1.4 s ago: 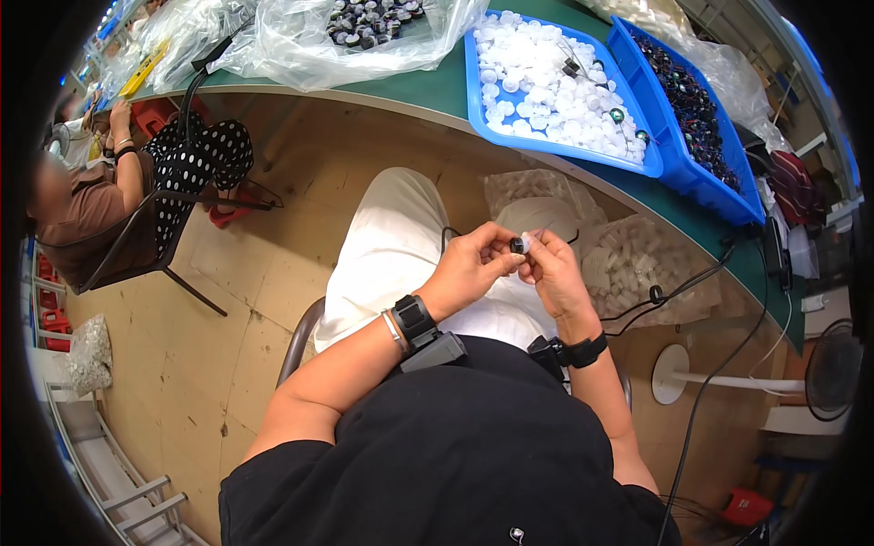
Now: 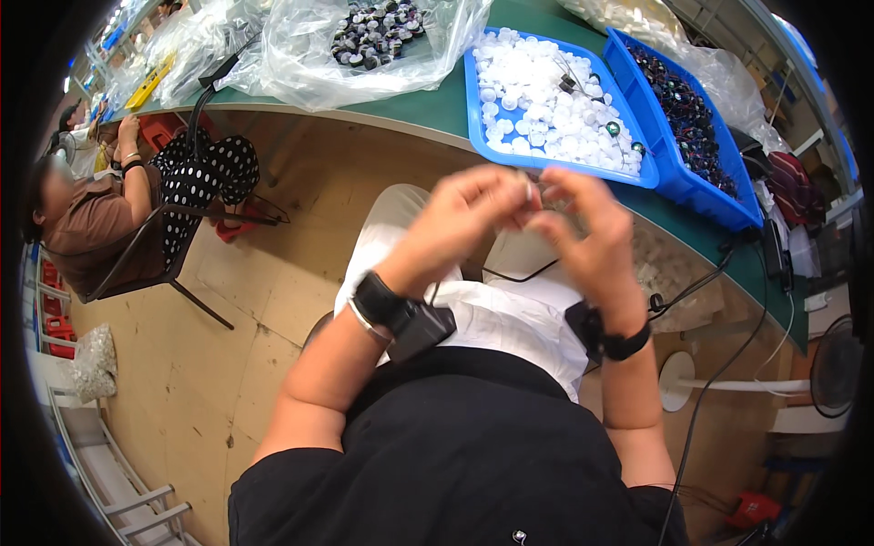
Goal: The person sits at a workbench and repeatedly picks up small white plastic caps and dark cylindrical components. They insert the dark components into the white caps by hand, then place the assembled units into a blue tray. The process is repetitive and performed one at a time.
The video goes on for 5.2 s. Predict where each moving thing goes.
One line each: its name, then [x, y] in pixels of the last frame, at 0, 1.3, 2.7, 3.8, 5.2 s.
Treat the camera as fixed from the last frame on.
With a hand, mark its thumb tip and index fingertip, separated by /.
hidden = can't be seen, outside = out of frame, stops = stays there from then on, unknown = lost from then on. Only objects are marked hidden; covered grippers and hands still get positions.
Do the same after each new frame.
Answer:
dark cylindrical component with wire leads: [613, 128] hidden hidden [556, 281] [556, 280]
left hand: [519, 188]/[535, 194] [531, 115]/[530, 103] [522, 263]/[521, 267] [499, 243]/[509, 242] [505, 249]/[515, 254]
right hand: [539, 207]/[552, 178] [636, 108]/[631, 99] [531, 258]/[530, 259] [531, 267]/[535, 270] [530, 263]/[533, 262]

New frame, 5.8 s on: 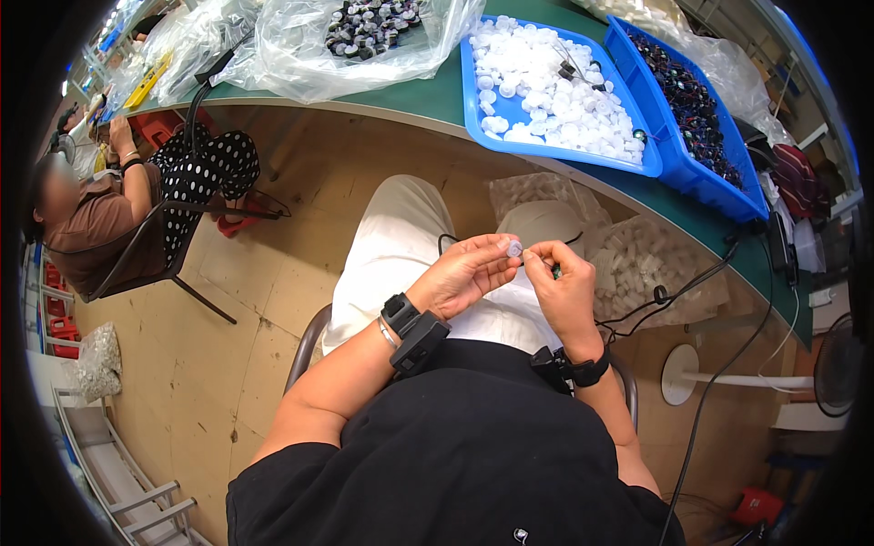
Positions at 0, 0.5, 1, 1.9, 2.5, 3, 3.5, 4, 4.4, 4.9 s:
dark cylindrical component with wire leads: [556, 272] [556, 270] [555, 271] [545, 270] stops

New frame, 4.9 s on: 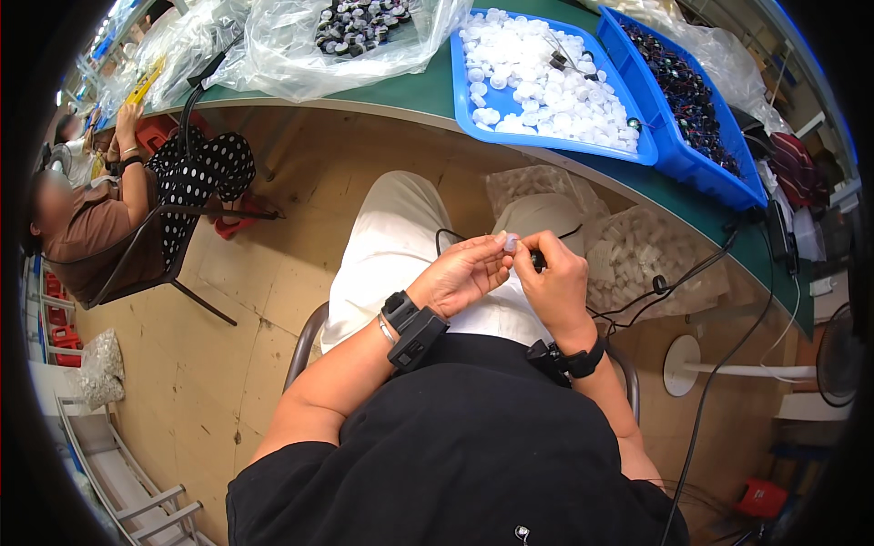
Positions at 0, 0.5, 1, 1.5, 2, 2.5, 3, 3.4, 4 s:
dark cylindrical component with wire leads: [537, 259] [534, 263] [528, 251] [523, 252] [517, 253] [511, 254] [519, 252] [515, 251] [517, 240]
left hand: [500, 235]/[510, 239] [501, 237]/[511, 237] [512, 251]/[516, 240] [514, 260]/[506, 224] [518, 259]/[510, 251] [518, 254]/[522, 249] [514, 242]/[521, 247] [507, 243]/[522, 257] [516, 247]/[519, 235]
right hand: [520, 244]/[531, 252] [522, 250]/[522, 247] [521, 252]/[523, 243] [515, 252]/[520, 250] [526, 238]/[524, 241] [526, 239]/[528, 240] [530, 235]/[534, 238] [531, 237]/[539, 237] [531, 229]/[523, 236]

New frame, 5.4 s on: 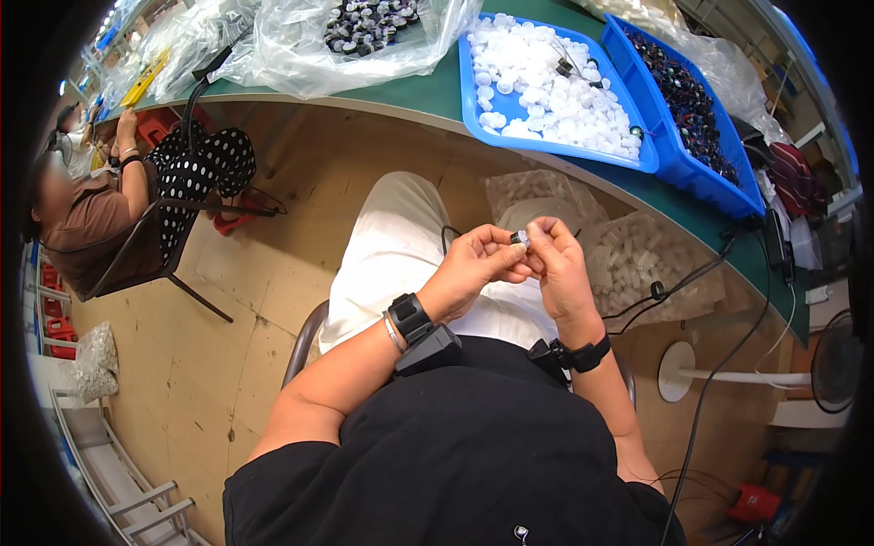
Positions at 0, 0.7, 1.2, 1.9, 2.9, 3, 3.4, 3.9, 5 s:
white plastic cap: hidden hidden hidden hidden hidden hidden [520, 233] [510, 240] [502, 239]
dark cylindrical component with wire leads: hidden hidden hidden hidden hidden hidden hidden [559, 278] [537, 267]
black round component with long wire leads: [564, 68] [564, 68] [564, 68] hidden [572, 102] stops
left hand: [516, 243]/[519, 243] [509, 220]/[528, 239] outside [525, 104]/[533, 80] [541, 77]/[524, 81] [548, 85]/[533, 91] [522, 232]/[524, 225] [496, 228]/[520, 228] [489, 223]/[515, 240]
right hand: [537, 227]/[528, 229] [507, 249]/[519, 234] [612, 86]/[610, 71] [558, 75]/[556, 59] [601, 53]/[592, 53] [604, 78]/[593, 73] [536, 233]/[538, 230] [537, 251]/[543, 254] [526, 259]/[532, 264]

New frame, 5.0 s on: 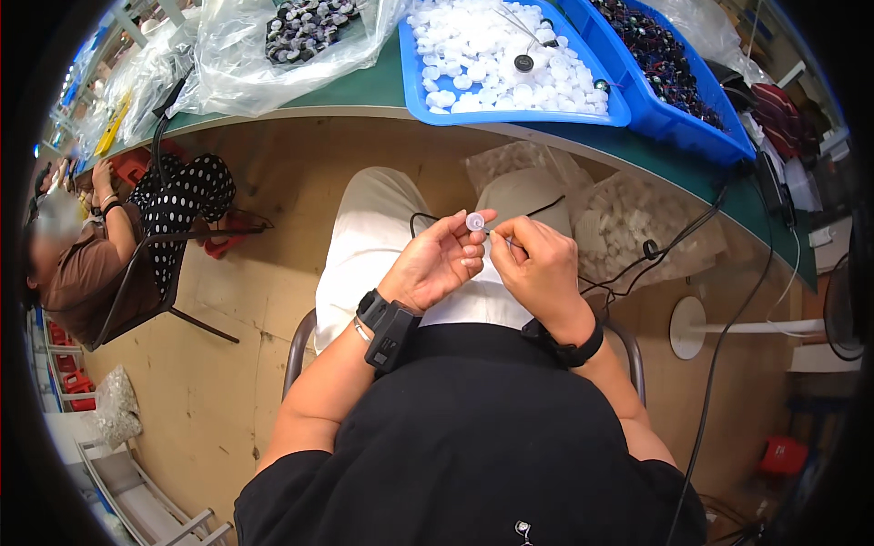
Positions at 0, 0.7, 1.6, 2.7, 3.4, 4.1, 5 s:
left hand: [459, 207]/[490, 220] [466, 212]/[494, 223] [450, 209]/[470, 219] [468, 215]/[492, 221] [473, 218]/[497, 226] stops

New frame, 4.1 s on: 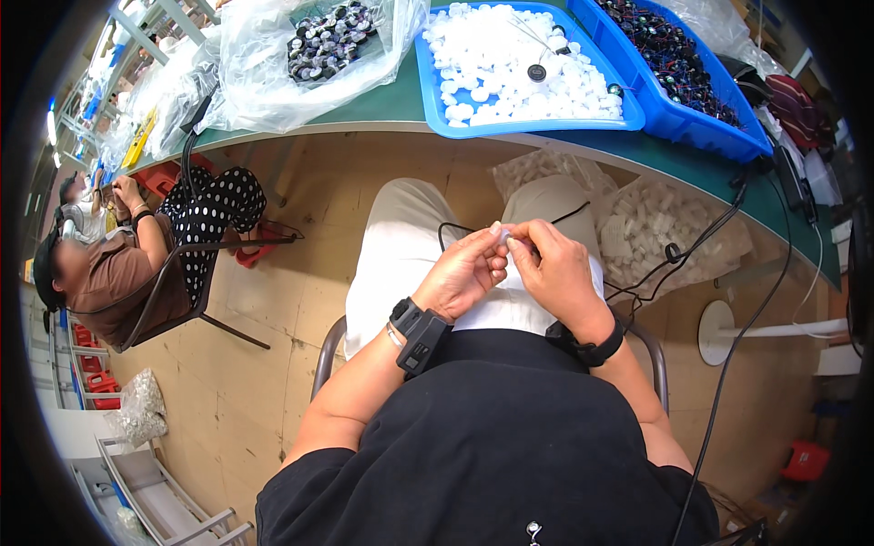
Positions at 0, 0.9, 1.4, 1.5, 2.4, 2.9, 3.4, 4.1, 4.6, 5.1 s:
dark cylindrical component with wire leads: hidden [532, 254] [534, 252] [535, 253] [533, 254] [536, 252] [536, 249] [536, 245] [535, 235] hidden
left hand: [493, 224]/[512, 231] [498, 226]/[517, 235] [492, 223]/[513, 236] [494, 224]/[509, 238] [492, 222]/[503, 240] [496, 226]/[507, 241] [493, 225]/[506, 240] [497, 226]/[509, 237] [511, 238]/[520, 231] [515, 244]/[512, 234]

